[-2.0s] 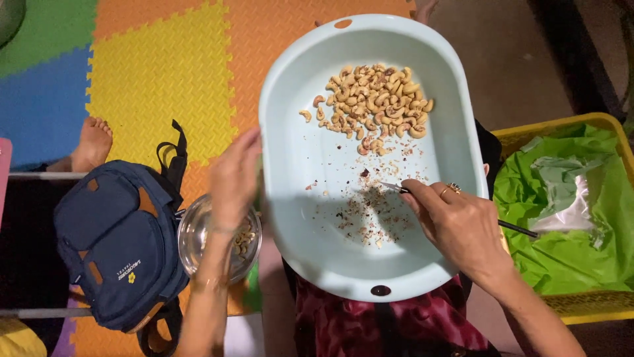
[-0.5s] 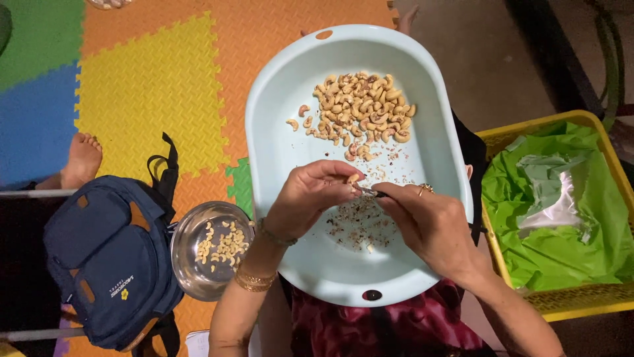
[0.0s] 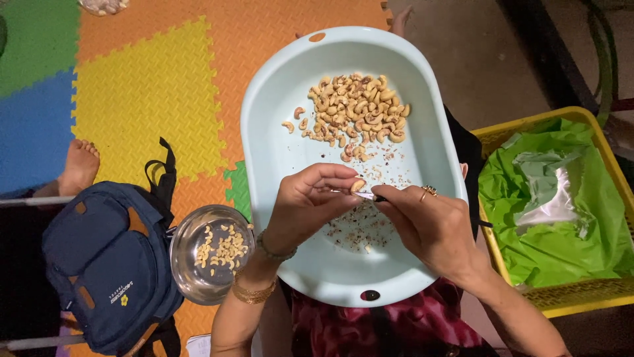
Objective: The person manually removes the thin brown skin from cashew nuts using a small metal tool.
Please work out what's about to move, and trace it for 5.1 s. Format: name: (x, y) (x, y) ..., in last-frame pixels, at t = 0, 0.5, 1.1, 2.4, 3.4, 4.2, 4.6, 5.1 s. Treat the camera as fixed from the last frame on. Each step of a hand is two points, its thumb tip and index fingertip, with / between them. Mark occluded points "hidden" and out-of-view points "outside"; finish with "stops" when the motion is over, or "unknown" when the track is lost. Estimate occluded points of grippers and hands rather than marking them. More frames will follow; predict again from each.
small metal knife with black handle: (372, 196) (373, 198) (374, 200) (376, 201) (393, 190) (391, 193) (378, 187) (380, 186)
cashew nut: (358, 185) (360, 187) (361, 187) (365, 189) (372, 195) (370, 190) (357, 180) (363, 194)
left hand: (356, 207)/(354, 176) (356, 207)/(351, 179) (356, 204)/(353, 179) (362, 208)/(357, 178) (371, 211)/(369, 184) (360, 192)/(363, 182) (348, 189)/(345, 170) (362, 200)/(362, 187)
right hand: (386, 204)/(376, 195) (386, 205)/(378, 198) (386, 206)/(377, 202) (387, 205)/(381, 197) (389, 197)/(379, 189) (384, 197)/(377, 184) (387, 194)/(372, 178) (375, 192)/(372, 180)

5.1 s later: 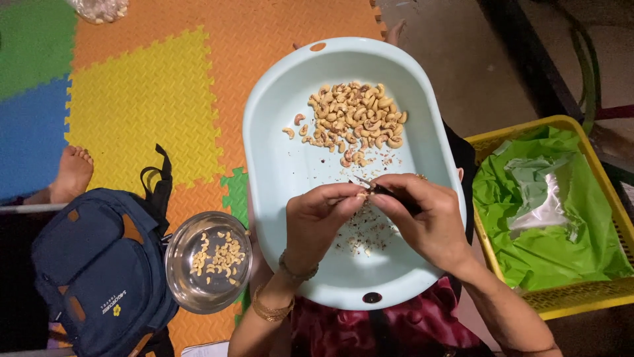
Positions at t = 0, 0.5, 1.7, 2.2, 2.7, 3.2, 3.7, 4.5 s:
small metal knife with black handle: (378, 188) (379, 188) (373, 203) (370, 200) (370, 203) (371, 208) (371, 209) (379, 198)
left hand: (361, 202)/(361, 190) (363, 212)/(358, 189) (352, 208)/(344, 178) (352, 207)/(344, 178) (355, 216)/(352, 191) (354, 216)/(353, 191) (356, 217)/(355, 194) (369, 207)/(362, 182)
right hand: (374, 195)/(370, 183) (374, 197)/(372, 185) (383, 207)/(373, 199) (384, 203)/(373, 196) (384, 208)/(372, 200) (383, 216)/(365, 204) (385, 216)/(366, 203) (389, 203)/(381, 193)

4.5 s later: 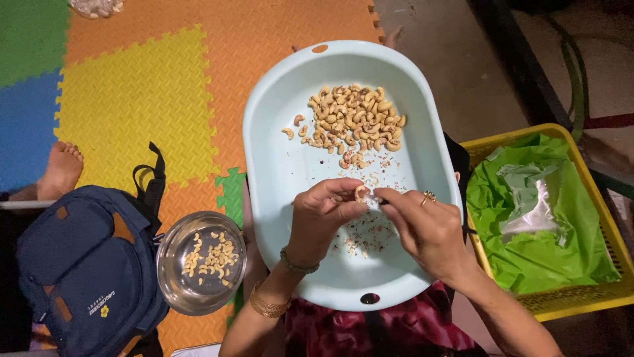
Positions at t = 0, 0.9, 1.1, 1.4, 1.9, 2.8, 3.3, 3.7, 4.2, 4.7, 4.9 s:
left hand: (367, 209)/(361, 184) (361, 208)/(357, 186) (360, 206)/(357, 185) (359, 208)/(357, 187) (361, 208)/(359, 185) (354, 209)/(355, 190) (357, 208)/(355, 188) (354, 212)/(352, 195) stops

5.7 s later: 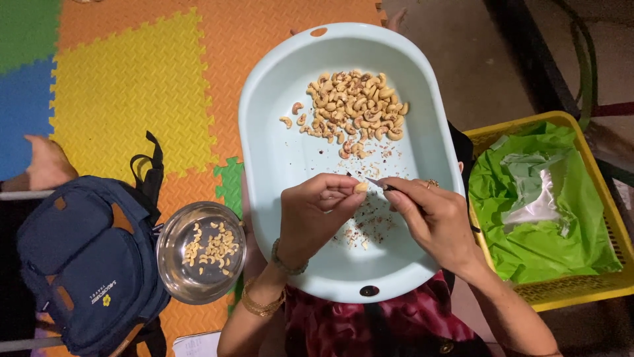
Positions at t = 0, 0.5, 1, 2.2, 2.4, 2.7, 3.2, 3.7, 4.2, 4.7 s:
small metal knife with black handle: (384, 186) (392, 186) (376, 198) (380, 194) (381, 195) (378, 195) (384, 191) (382, 191) (383, 189) (391, 180)
cashew nut: (296, 107) (296, 107) (296, 107) (296, 107) (296, 107) (296, 107) hidden hidden hidden (362, 171)
left hand: (361, 199)/(354, 183) (371, 212)/(371, 188) (365, 205)/(361, 184) (224, 234)/(215, 229) (200, 211)/(193, 213) (285, 119)/(294, 103) (301, 99)/(315, 88) (303, 107)/(312, 100) (309, 110)/(314, 104) (352, 178)/(361, 164)
right hand: (393, 195)/(383, 183) (377, 195)/(377, 190) (384, 201)/(381, 194) (384, 197)/(386, 191) (386, 199)/(388, 193) (385, 201)/(386, 195) (392, 197)/(393, 191) (392, 197)/(391, 190) (391, 197)/(392, 189) (380, 193)/(383, 172)

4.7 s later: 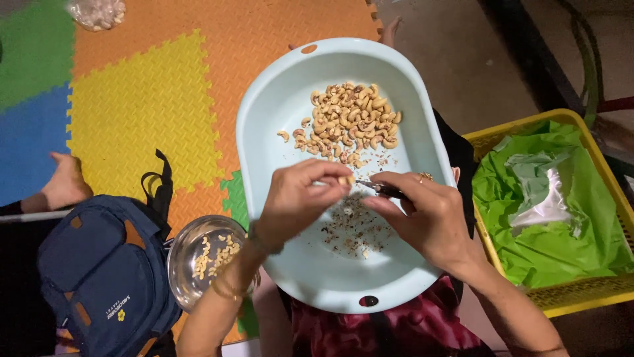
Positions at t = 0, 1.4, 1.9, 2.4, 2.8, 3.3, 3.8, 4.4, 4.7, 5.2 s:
small metal knife with black handle: (380, 187) (389, 190) (392, 193) (389, 192) (367, 196) (364, 196) (363, 195) (364, 199) (364, 193) (360, 200)
cashew nut: (346, 180) (357, 195) (362, 200) (358, 199) (349, 185) (348, 183) (346, 184) (346, 188) (348, 197) (347, 188)
left hand: (342, 186)/(350, 173) (354, 207)/(356, 185) (351, 201)/(358, 191) (348, 205)/(352, 195) (341, 195)/(343, 185) (342, 193)/(342, 183) (340, 193)/(341, 183) (339, 201)/(340, 187) (341, 204)/(343, 190) (336, 200)/(340, 188)
right hand: (370, 201)/(372, 179) (384, 200)/(371, 188) (373, 203)/(363, 191) (367, 204)/(360, 193) (374, 202)/(365, 192) (372, 203)/(363, 193) (369, 201)/(363, 192) (371, 202)/(363, 199) (369, 198)/(363, 194) (367, 205)/(359, 199)

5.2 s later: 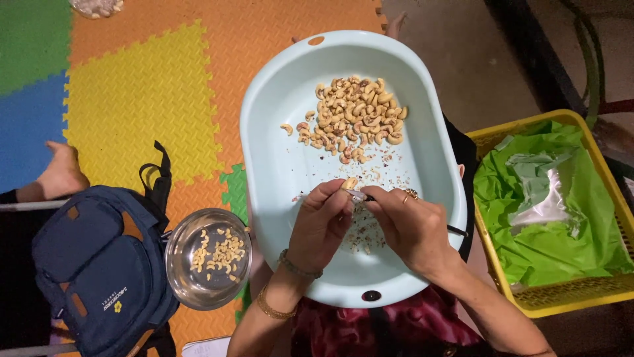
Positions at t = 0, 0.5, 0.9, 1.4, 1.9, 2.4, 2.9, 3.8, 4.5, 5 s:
small metal knife with black handle: (365, 196) (368, 192) (366, 196) (374, 189) (383, 187) (388, 184) (389, 189) (369, 204) (366, 199) (370, 203)
cashew nut: (350, 184) (347, 192) (346, 194) (351, 196) (358, 200) (360, 190) (356, 192) (352, 193) (349, 194) (347, 195)
left hand: (339, 196)/(343, 185) (339, 201)/(342, 191) (338, 200)/(341, 188) (341, 203)/(345, 192) (357, 216)/(347, 189) (353, 203)/(352, 183) (354, 209)/(357, 183) (352, 211)/(355, 185) (352, 210)/(352, 185) (347, 210)/(350, 186)
right hand: (371, 201)/(363, 195) (375, 196)/(364, 193) (371, 204)/(359, 199) (376, 197)/(365, 189) (371, 207)/(365, 194) (370, 205)/(368, 195) (367, 205)/(366, 195) (381, 210)/(367, 200) (375, 203)/(368, 193) (385, 210)/(371, 199)

